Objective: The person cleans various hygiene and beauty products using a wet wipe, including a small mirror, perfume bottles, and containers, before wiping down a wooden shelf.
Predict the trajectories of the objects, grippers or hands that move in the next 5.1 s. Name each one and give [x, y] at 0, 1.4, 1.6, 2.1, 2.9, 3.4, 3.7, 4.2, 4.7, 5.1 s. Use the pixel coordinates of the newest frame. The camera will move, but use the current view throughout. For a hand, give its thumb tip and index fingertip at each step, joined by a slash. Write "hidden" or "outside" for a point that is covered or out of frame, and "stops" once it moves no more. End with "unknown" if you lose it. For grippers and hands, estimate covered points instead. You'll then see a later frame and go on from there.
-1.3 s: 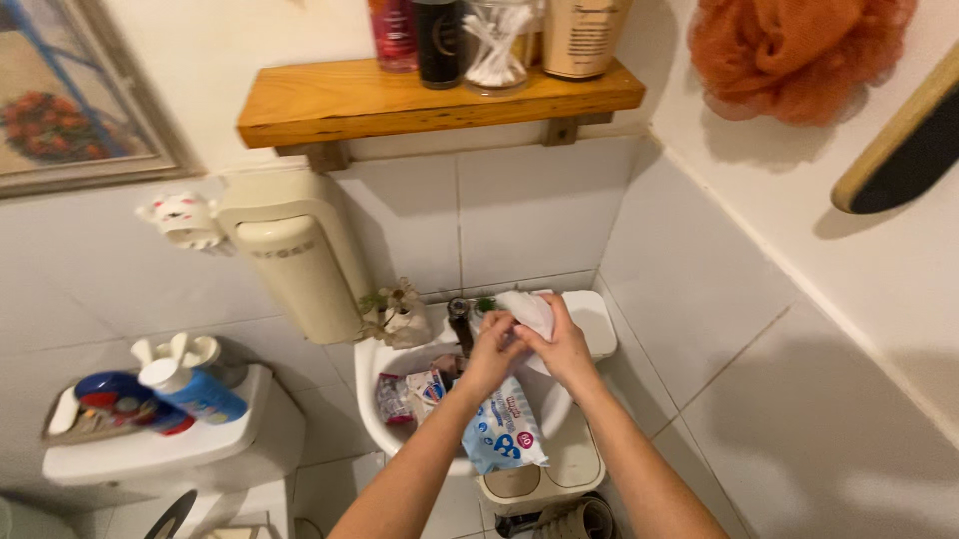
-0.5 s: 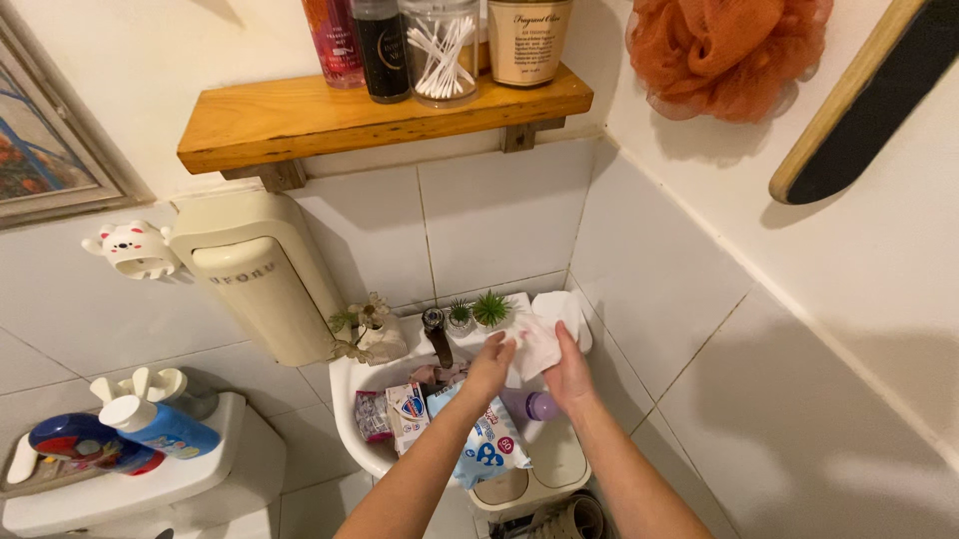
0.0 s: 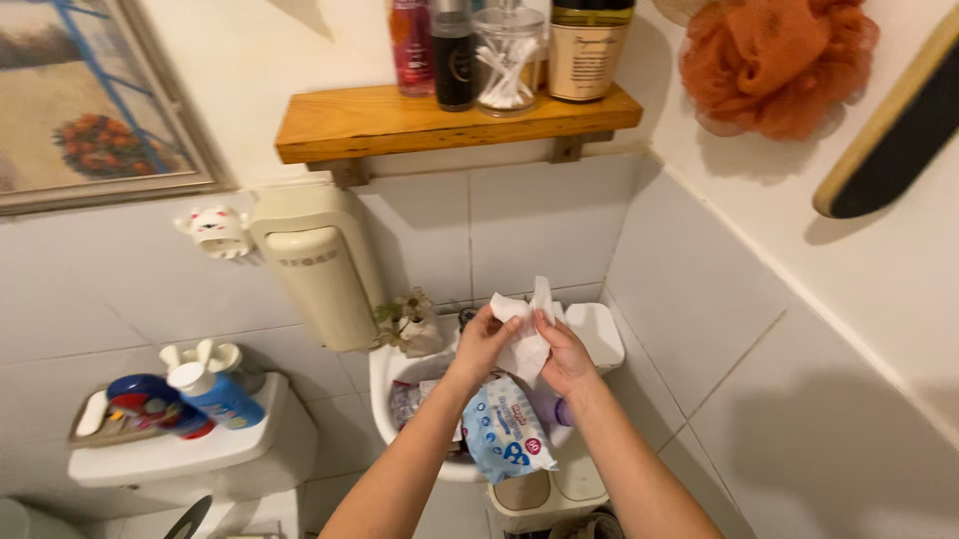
white wet wipe: [523, 332] [513, 189] [514, 168] [532, 36] [482, 154] [498, 178] [476, 330] [519, 291] [514, 384] [557, 334]
small black spray bottle with clear cap: [453, 57] [453, 57] [459, 32] [461, 89] [464, 186] [471, 221] [448, 233] [487, 295] [505, 313] [531, 376]
left hand: [514, 319]/[510, 307] [469, 67]/outside [473, 54]/outside [493, 98]/[465, 19] [470, 182]/[453, 127] [477, 203]/[453, 185] [475, 227]/[440, 204] [501, 300]/[484, 275] [515, 327]/[501, 292] [536, 389]/[534, 357]
right hand: [545, 311]/[528, 305] [578, 154]/[540, 126] [576, 140]/[538, 114] [519, 72]/[522, 25] [483, 173]/[482, 137] [491, 191]/[476, 194] [486, 240]/[457, 246] [519, 303]/[504, 299] [521, 322]/[503, 327] [567, 312]/[558, 311]

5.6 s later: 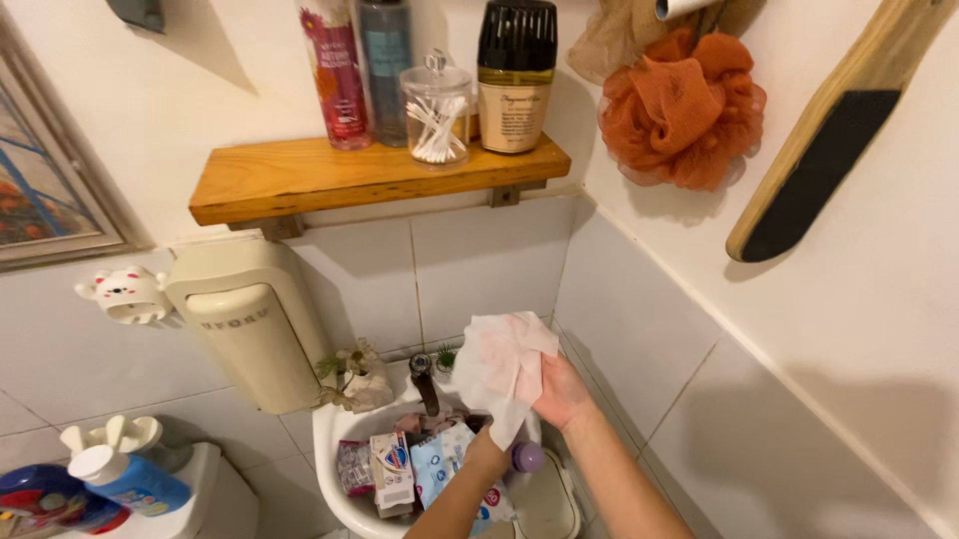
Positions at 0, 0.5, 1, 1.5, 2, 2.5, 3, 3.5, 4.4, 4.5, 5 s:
white wet wipe: [502, 367] [553, 207] [535, 190] [432, 161] [392, 241] [392, 279] [444, 257] [449, 276] [441, 312] [443, 348] [447, 312]
clear cotton swab jar: [437, 115] [437, 115] [445, 101] [428, 212] [374, 271] [376, 301] [390, 290] [406, 287] [418, 333] [416, 334] [414, 313]
left hand: [510, 442]/[502, 426] [435, 196]/[389, 152] [468, 132]/[416, 70] [475, 230]/[419, 163] [428, 278]/[358, 234] [427, 312]/[362, 268] [412, 315]/[357, 246] [460, 329]/[350, 251] [466, 382]/[402, 294] [451, 378]/[403, 290] [412, 319]/[389, 284]
right hand: [532, 334]/[506, 320] [583, 195]/[568, 156] [584, 162]/[547, 125] [447, 141]/[437, 126] [398, 252]/[410, 245] [407, 280]/[400, 269] [438, 248]/[403, 246] [434, 287]/[422, 252] [434, 269]/[409, 278] [437, 280]/[409, 284] [454, 294]/[419, 285]

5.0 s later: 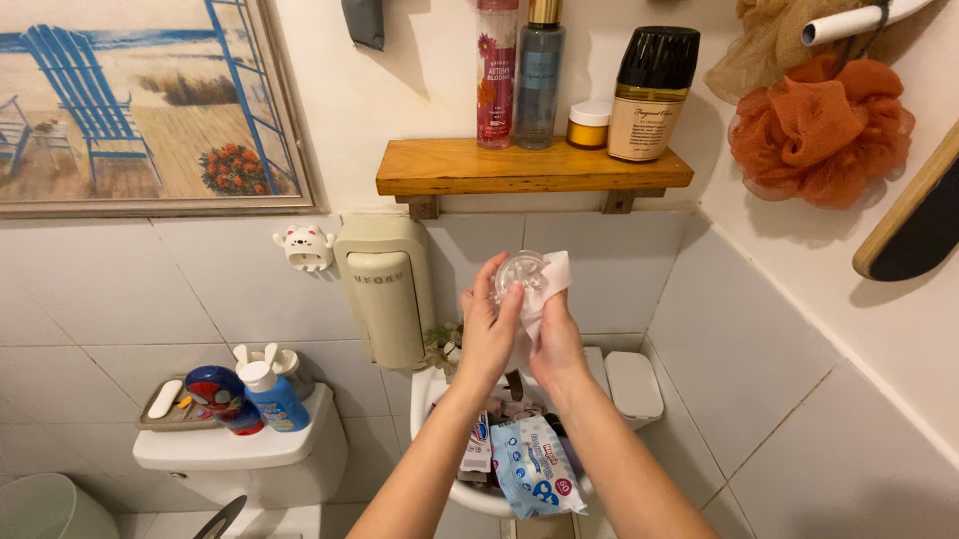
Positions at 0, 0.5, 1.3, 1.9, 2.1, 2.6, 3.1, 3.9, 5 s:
white wet wipe: [545, 292] [534, 304] [500, 306] [550, 326] [570, 320] [567, 371] [509, 389] [494, 408] [580, 237]
clear cotton swab jar: [520, 284] [519, 311] [509, 284] [537, 310] [548, 302] [543, 329] [454, 392] [441, 406] [444, 424]
pink body mist bottle: [496, 69] [496, 69] [496, 69] [496, 69] [496, 69] [496, 69] [496, 69] [496, 69] [491, 42]
left hand: [518, 290]/[502, 259] [516, 305]/[518, 283] [474, 278]/[513, 276] [508, 275]/[500, 273] [570, 327]/[516, 275] [562, 354]/[522, 303] [468, 414]/[439, 376] [451, 429]/[416, 388] [499, 115]/[450, 86]
right hand: [555, 276]/[524, 265] [525, 291]/[516, 262] [506, 321]/[509, 278] [559, 296]/[536, 289] [573, 302]/[558, 289] [577, 336]/[558, 343] [515, 364]/[518, 366] [503, 384]/[484, 389] [636, 185]/[589, 181]

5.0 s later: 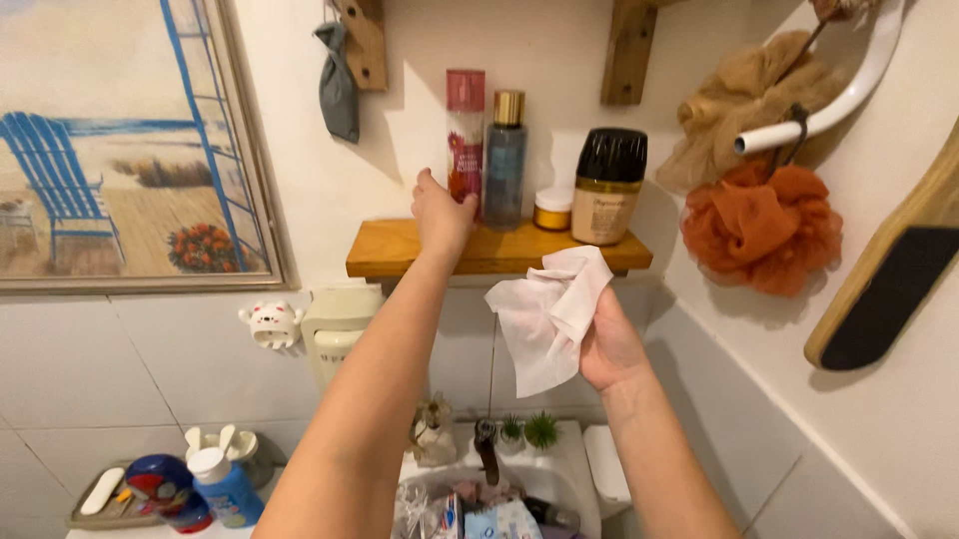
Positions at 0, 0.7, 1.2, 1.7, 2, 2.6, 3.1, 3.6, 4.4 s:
white wet wipe: [547, 314] [544, 171] [516, 154] [544, 237] [550, 276] [521, 309] [518, 373] [521, 467] [583, 447]
pink body mist bottle: [465, 144] [480, 140] [503, 213] [528, 304] [535, 341] [515, 342] [498, 359] [520, 390] [541, 461]
left hand: [474, 199]/[429, 173] [486, 212]/[458, 169] [517, 276]/[482, 221] [529, 361]/[498, 305] [540, 392]/[514, 342] [522, 399]/[485, 350] [483, 369]/[481, 354] [534, 401]/[508, 368] [541, 494]/[529, 454]
right hand: [596, 268]/[555, 263] [577, 136]/[568, 110] [519, 121]/[540, 121] [592, 191]/[547, 189] [600, 254]/[556, 239] [521, 291]/[515, 289] [516, 360]/[489, 371] [528, 417]/[506, 416] [618, 411]/[589, 411]

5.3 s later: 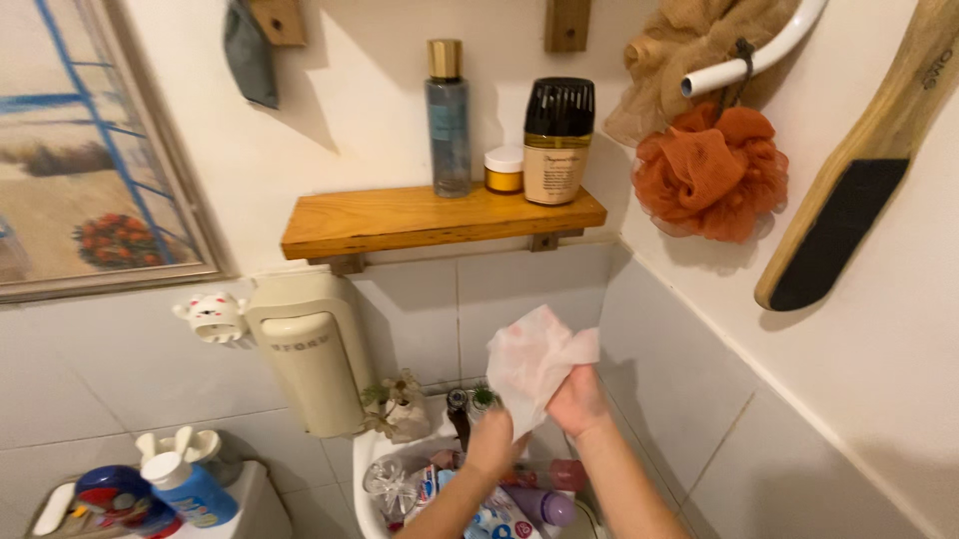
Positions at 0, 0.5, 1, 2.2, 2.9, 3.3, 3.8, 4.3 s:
white wet wipe: [535, 364] [534, 179] [560, 167] [437, 236] [442, 249] [438, 294] [468, 361] [475, 431]
blue mist bottle with gold cap: [448, 121] [452, 105] [461, 105] [454, 264] [444, 275] [429, 274] [452, 292] [489, 349]
left hand: [526, 433]/[511, 424] [478, 145]/[414, 109] [488, 152]/[438, 122] [479, 308]/[423, 263] [432, 287]/[429, 272] [399, 294]/[447, 271] [480, 327]/[440, 283] [506, 383]/[471, 334]
right hand: [587, 334]/[537, 324] [612, 131]/[551, 115] [625, 119]/[569, 103] [433, 216]/[434, 208] [447, 237]/[447, 213] [433, 327]/[414, 284] [486, 288]/[451, 297] [481, 366]/[463, 365]

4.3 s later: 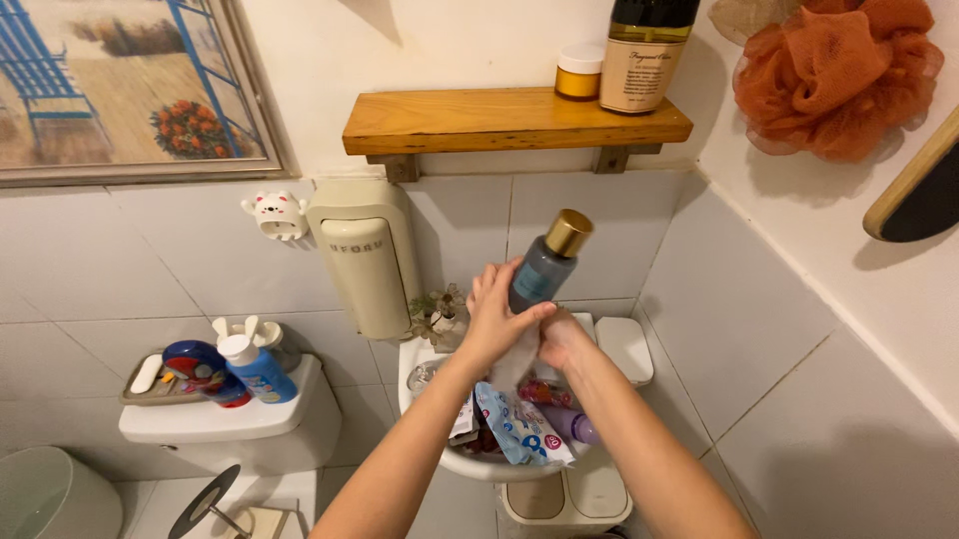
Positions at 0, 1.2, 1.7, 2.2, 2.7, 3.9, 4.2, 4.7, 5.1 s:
white wet wipe: [517, 356] [605, 309] [627, 232] [645, 193] [629, 273] [521, 389] [513, 391] [516, 388] [528, 378]
blue mist bottle with gold cap: [541, 274] [558, 363] [543, 355] stops
air freshener bottle with black cap: [644, 49] [644, 49] [644, 49] [651, 21] [623, 63] [469, 354] [469, 355] [481, 352] [481, 352]
left hand: [554, 311]/[521, 260] [558, 364]/[558, 347] [655, 82]/[575, 12] [655, 61]/[600, 5] [636, 102]/[590, 46] [488, 373]/[451, 349] stops
right hand: [528, 294]/[510, 291] [674, 277]/[623, 264] [711, 201]/[667, 173] [730, 163]/[679, 140] [661, 221]/[625, 232] [501, 366]/[498, 344] [502, 367]/[493, 343] [512, 365]/[507, 349] [521, 351]/[521, 340]

